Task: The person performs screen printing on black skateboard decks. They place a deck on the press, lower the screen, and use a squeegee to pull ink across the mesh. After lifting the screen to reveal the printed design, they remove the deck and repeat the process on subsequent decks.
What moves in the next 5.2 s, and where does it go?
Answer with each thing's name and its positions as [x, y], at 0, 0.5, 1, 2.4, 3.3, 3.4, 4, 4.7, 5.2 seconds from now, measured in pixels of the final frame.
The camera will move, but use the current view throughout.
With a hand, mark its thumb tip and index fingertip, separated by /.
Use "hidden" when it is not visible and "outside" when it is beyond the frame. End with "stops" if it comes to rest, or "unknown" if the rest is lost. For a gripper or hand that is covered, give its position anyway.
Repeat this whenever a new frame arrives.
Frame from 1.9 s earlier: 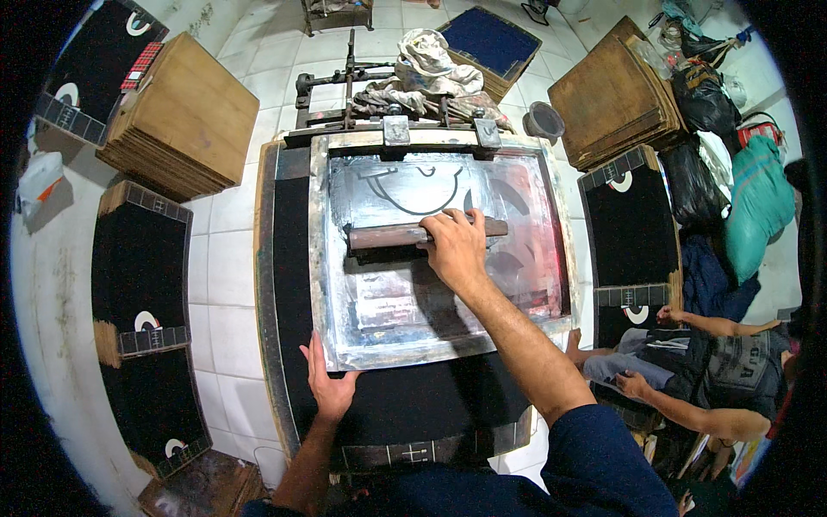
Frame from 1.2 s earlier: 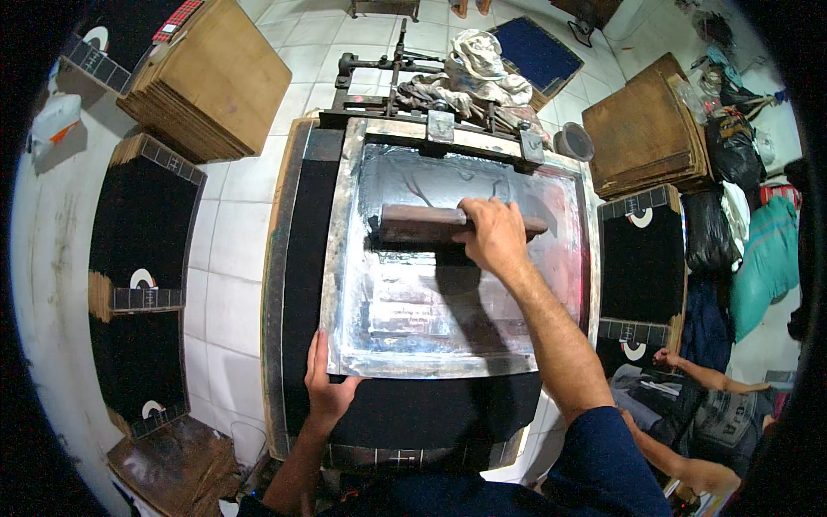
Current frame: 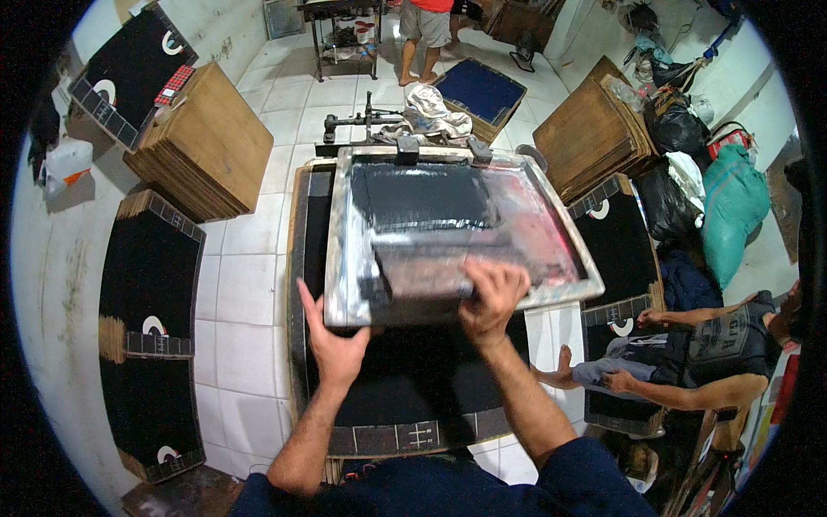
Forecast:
wooden squeegee: [450, 274] [474, 34] outside hidden [485, 29] [484, 32] hidden hidden [467, 187]
hinged screen printing frame: [452, 230] [483, 112] [487, 78] [480, 96] [476, 90] [475, 90] [467, 81] [456, 70] [468, 202]
board with black printed fabric: hidden hidden [321, 367] [351, 332] [392, 310] [397, 311] [406, 324] [408, 308] [398, 303]
left hand: [368, 324]/[297, 278] [295, 402]/[290, 404] [327, 460]/[314, 446] [485, 464]/[501, 444] [261, 441]/[278, 450] [266, 435]/[283, 444] [310, 448]/[293, 451] [310, 429]/[283, 429] [304, 312]/[318, 278]
right hand: [471, 291]/[466, 260] [509, 66]/[522, 38] [518, 17]/outside [474, 21]/outside [490, 26]/[507, 6] [492, 26]/[509, 5] [492, 2]/outside outside [489, 211]/[479, 181]

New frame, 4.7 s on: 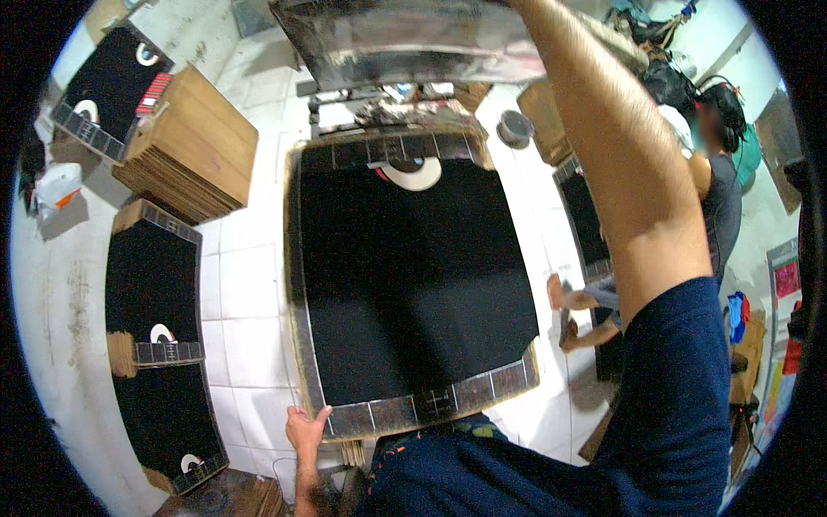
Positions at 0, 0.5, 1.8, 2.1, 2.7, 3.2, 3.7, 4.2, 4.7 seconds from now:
wooden squeegee: hidden [454, 145] [408, 156] [414, 183] [403, 157] [419, 205] [413, 185] [416, 189] [412, 180]
hinged screen printing frame: [433, 39] [459, 160] [429, 216] [429, 216] [429, 216] [429, 216] [440, 215] stops
left hand: [329, 409]/[302, 413] [310, 284]/[320, 251] [386, 328]/[342, 298] [387, 329]/[343, 301] [384, 330]/[340, 300] [384, 321]/[336, 291] [372, 325]/[326, 294] stops
right hand: outside [479, 166]/[465, 138] [406, 166]/[406, 150] [418, 187]/[410, 174] [404, 163]/[399, 149] [421, 204]/[415, 195] [418, 184]/[410, 177] [418, 191]/[412, 178] [413, 181]/[406, 171]

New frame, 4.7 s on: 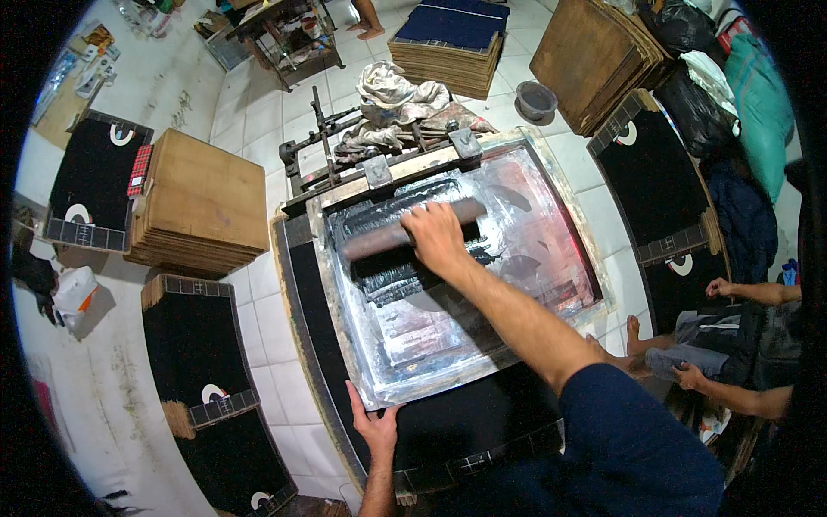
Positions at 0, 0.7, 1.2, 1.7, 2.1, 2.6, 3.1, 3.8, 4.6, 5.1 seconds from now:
wooden squeegee: [415, 231] [418, 319] outside outside outside outside outside outside hidden hidden
hinged screen printing frame: [452, 265] [446, 257] [438, 70] [439, 23] [424, 27] [397, 37] [370, 44] [404, 70] [391, 75] [373, 71]
board with black printed fabric: hidden hidden hidden [365, 389] [357, 403] [260, 465] [372, 385] [410, 337] [441, 348] [438, 334]
left hand: [403, 401]/[347, 379] [354, 393]/[277, 362] [381, 454]/[383, 453] [395, 479]/[380, 466] [364, 483]/[361, 483] [240, 473]/[236, 473] [553, 464]/[550, 447] [345, 484]/[361, 485] [383, 480]/[357, 476] [382, 468]/[349, 466]
right hand: [417, 233]/[405, 223] [469, 316]/[447, 303] outside outside outside outside outside outside outside outside

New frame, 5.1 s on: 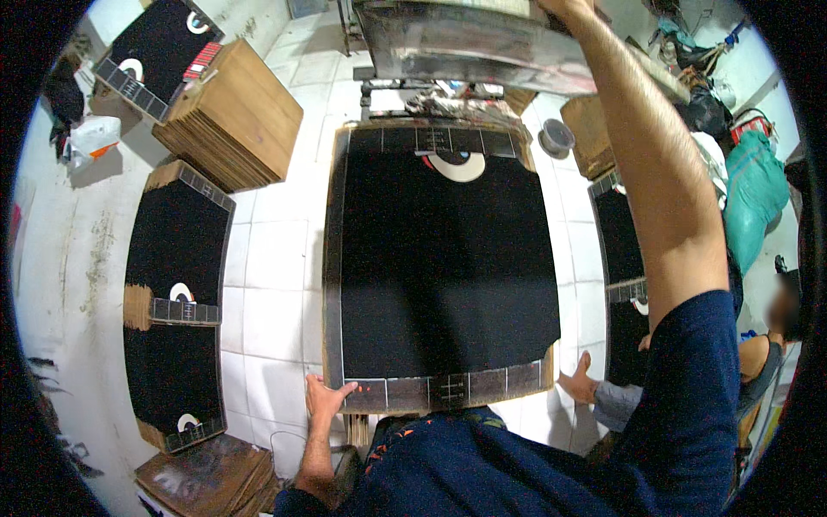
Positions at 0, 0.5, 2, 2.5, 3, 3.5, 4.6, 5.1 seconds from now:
wooden squeegee: hidden [514, 2] [462, 168] [454, 137] [453, 132] [468, 186] [450, 129] [461, 118]
hinged screen printing frame: [498, 49] [517, 64] [472, 203] [472, 203] [472, 203] [472, 203] [472, 203] [485, 199]
left hand: [353, 384]/[317, 378] [349, 389]/[320, 373] [411, 304]/[369, 273] [411, 310]/[373, 272] [411, 310]/[373, 274] [409, 305]/[371, 268] [399, 308]/[364, 275] [415, 285]/[357, 241]
right hand: outside outside [454, 185]/[457, 169] [456, 155]/[451, 142] [450, 152]/[452, 138] [468, 200]/[463, 191] [446, 143]/[443, 123] [474, 244]/[488, 228]

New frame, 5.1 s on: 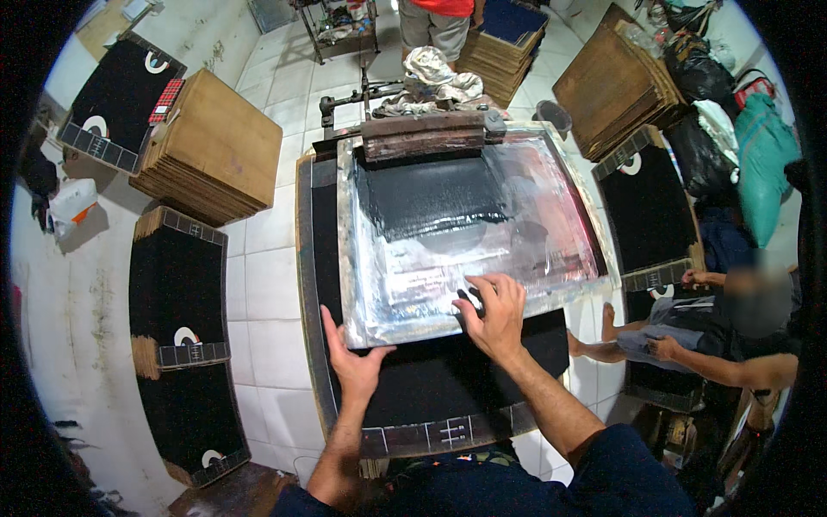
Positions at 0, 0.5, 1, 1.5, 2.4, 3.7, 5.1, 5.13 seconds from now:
hinged screen printing frame: [468, 233] [505, 113] [494, 51] [498, 39] [476, 47] [495, 48] [466, 21] [467, 17]
board with black printed fabric: hidden hidden [360, 343] [324, 337] [350, 324] [459, 300] [442, 292] [442, 291]
left hand: [394, 344]/[322, 304] [309, 394]/[306, 392] [371, 450]/[366, 441] [291, 435]/[288, 435] [475, 502]/[483, 496] [322, 416]/[330, 429] [343, 420]/[313, 413] [344, 420]/[314, 414]
right hand: [457, 295]/[473, 272] [483, 45]/[516, 73] outside outside outside outside outside outside

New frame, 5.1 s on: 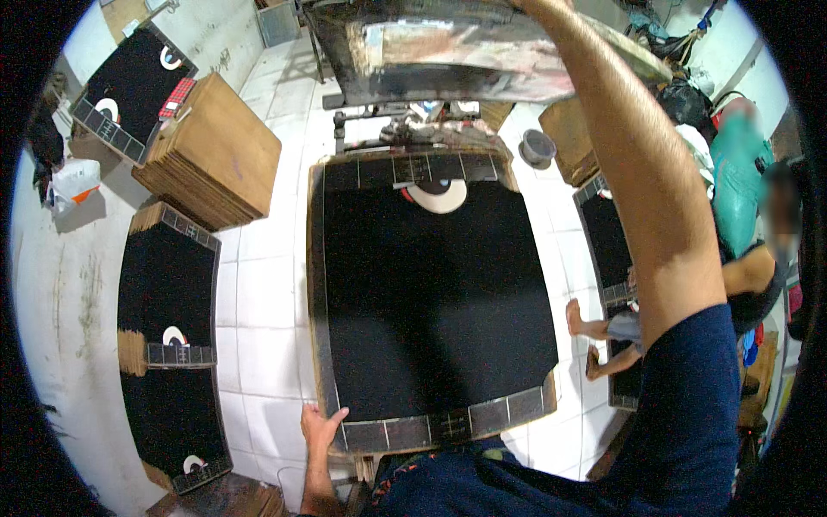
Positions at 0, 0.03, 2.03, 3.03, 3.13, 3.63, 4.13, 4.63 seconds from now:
wooden squeegee: hidden hidden hidden [434, 155] [434, 155] [433, 165] [432, 164] [443, 203]
hinged screen printing frame: [472, 54] [473, 51] [447, 47] [461, 238] stops
left hand: [343, 413]/[312, 407] [344, 412]/[313, 407] [434, 172]/[414, 156] [365, 321]/[388, 322] [381, 336]/[382, 339] [410, 355]/[361, 325] [407, 351]/[362, 323] [406, 349]/[361, 320]
right hand: outside outside outside [461, 261]/[469, 243] [457, 228]/[463, 204] [432, 180]/[432, 165] [435, 171]/[430, 160] [449, 218]/[445, 202]

